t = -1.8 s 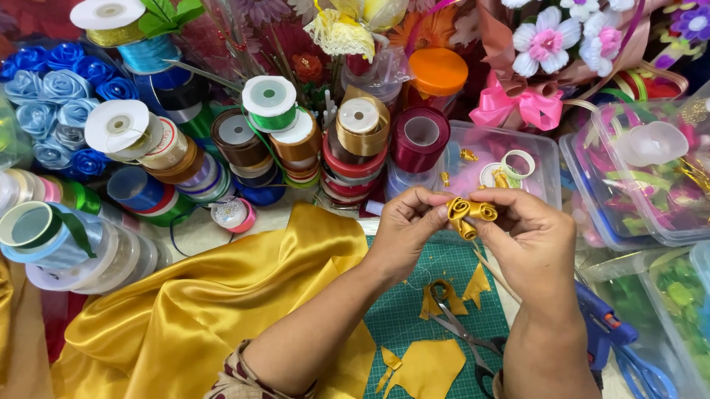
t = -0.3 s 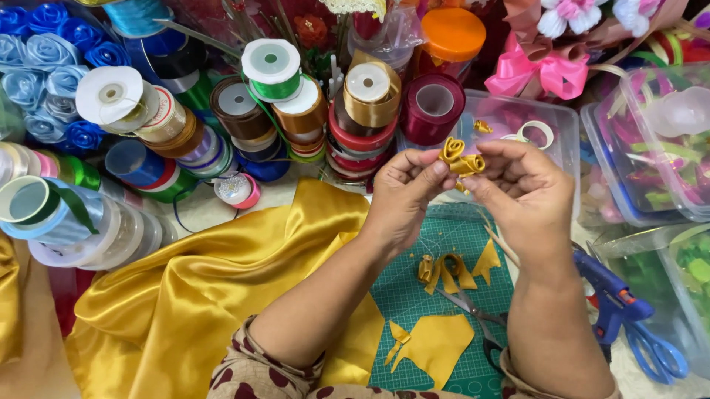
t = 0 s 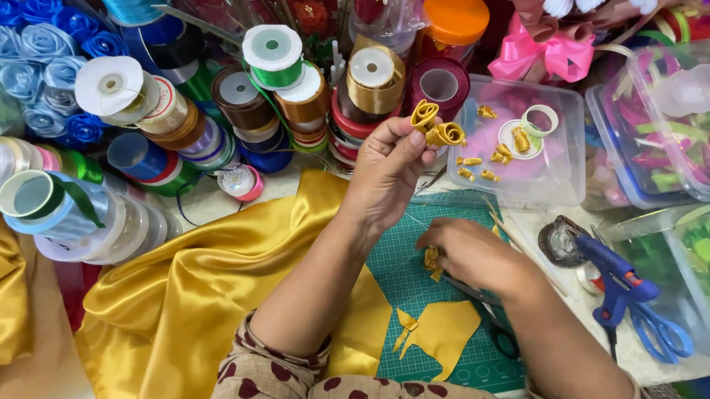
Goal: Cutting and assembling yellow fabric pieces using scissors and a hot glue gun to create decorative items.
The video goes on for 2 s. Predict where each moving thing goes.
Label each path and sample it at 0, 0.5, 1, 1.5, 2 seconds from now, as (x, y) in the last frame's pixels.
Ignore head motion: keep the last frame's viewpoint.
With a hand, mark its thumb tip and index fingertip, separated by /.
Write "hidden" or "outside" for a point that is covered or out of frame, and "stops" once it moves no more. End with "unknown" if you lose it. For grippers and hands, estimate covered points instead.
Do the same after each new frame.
bunch of yellow fabric rosettes: (436, 125) (423, 148) (457, 180) (473, 154) (469, 155)
single yellow fabric rosette: (433, 260) (453, 216) (510, 176) (497, 140) (487, 142)
left hand: (422, 131)/(419, 126) (423, 150)/(431, 140) (446, 184)/(447, 171) (453, 160)/(448, 149) (449, 164)/(438, 159)
right hand: (439, 257)/(424, 245) (452, 221)/(444, 209) (492, 184)/(498, 165) (484, 162)/(504, 131) (450, 180)/(486, 136)

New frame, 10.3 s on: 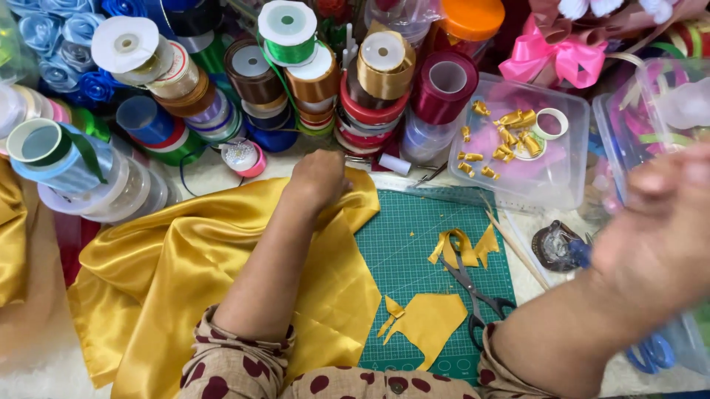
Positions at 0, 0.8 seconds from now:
left hand: (350, 184)/(338, 173) (285, 123)/(263, 113)
right hand: (637, 141)/(651, 144) (459, 91)/(449, 95)

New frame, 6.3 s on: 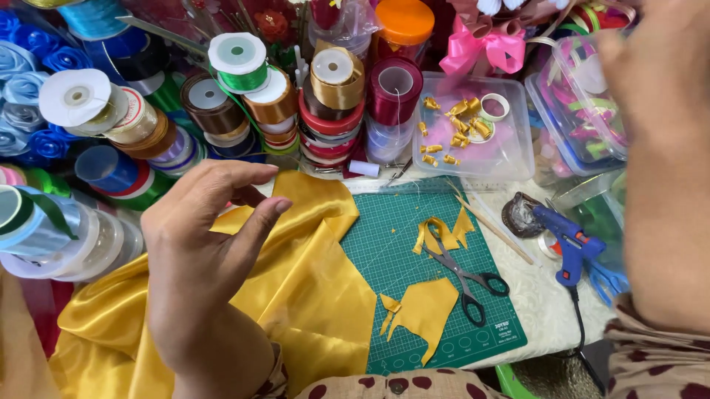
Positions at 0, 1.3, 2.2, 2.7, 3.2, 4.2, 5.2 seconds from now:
maroon ribbon roll: (394, 89) outside outside outside outside outside hidden
clear sewing box with red handle: (388, 141) (388, 141) (367, 116) (368, 119) (367, 121) (370, 125) (390, 263)
left hand: (288, 194)/(271, 174) (299, 200)/(280, 172) (295, 203)/(278, 176) (286, 208)/(272, 180) (285, 207)/(267, 181) (290, 206)/(276, 180) (378, 271)/(383, 181)
right hand: (605, 28)/outside (398, 5)/outside (362, 145)/(398, 93) (363, 139)/(399, 93) (365, 141)/(395, 116) (374, 134)/(395, 125) (411, 264)/(424, 231)

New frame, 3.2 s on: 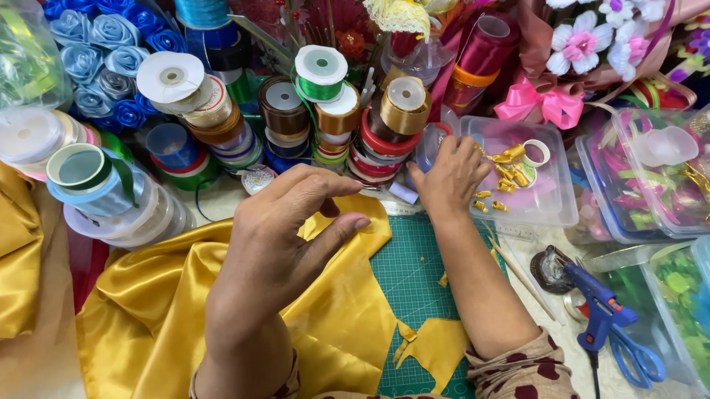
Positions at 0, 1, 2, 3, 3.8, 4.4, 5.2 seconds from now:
clear sewing box with red handle: (433, 150) (441, 155) (435, 291) (429, 288) (425, 272) (430, 277) (436, 280)
pink and purple thread spools: hidden hidden hidden (432, 294) (433, 290) (499, 267) (501, 254)
left hand: (370, 219)/(359, 191) (375, 218)/(366, 192) (411, 295)/(427, 208) (416, 324)/(382, 236) (416, 324)/(413, 279) (419, 335)/(418, 285) (446, 278)/(436, 281)
right hand: (411, 165)/(446, 148) (426, 162)/(450, 157) (444, 295)/(461, 265) (481, 225)/(474, 207) (434, 309)/(440, 279) (514, 286)/(518, 260) (513, 273)/(520, 251)

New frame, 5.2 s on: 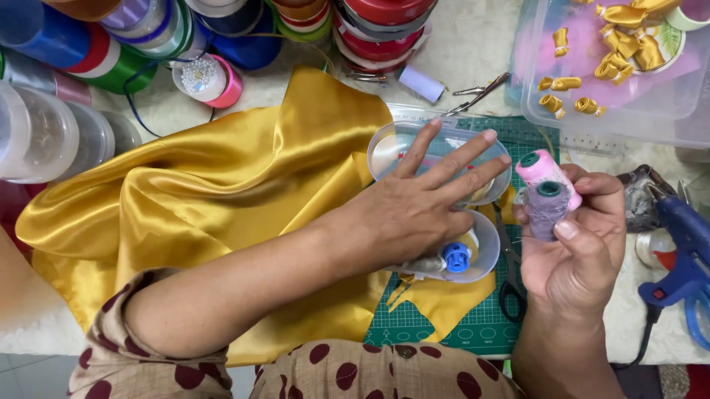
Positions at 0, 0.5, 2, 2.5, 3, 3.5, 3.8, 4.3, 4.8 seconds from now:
pink and purple thread spools: (547, 196) (541, 194) (549, 185) (578, 189) (578, 186) (574, 185) (574, 183) (564, 185) (512, 215)
left hand: (454, 226)/(440, 228) (421, 212)/(405, 205) (442, 210)/(437, 229) (464, 216)/(454, 221) (455, 216)/(437, 216) (451, 215)/(437, 212) (458, 224)/(439, 214) (454, 210)/(445, 216) (400, 205)/(392, 193)
right hand: (559, 228)/(582, 192) (555, 227)/(577, 191) (557, 214)/(584, 185) (584, 219)/(613, 191) (583, 215)/(613, 188) (580, 215)/(610, 188) (580, 213)/(607, 186) (572, 212)/(600, 186) (517, 243)/(551, 215)

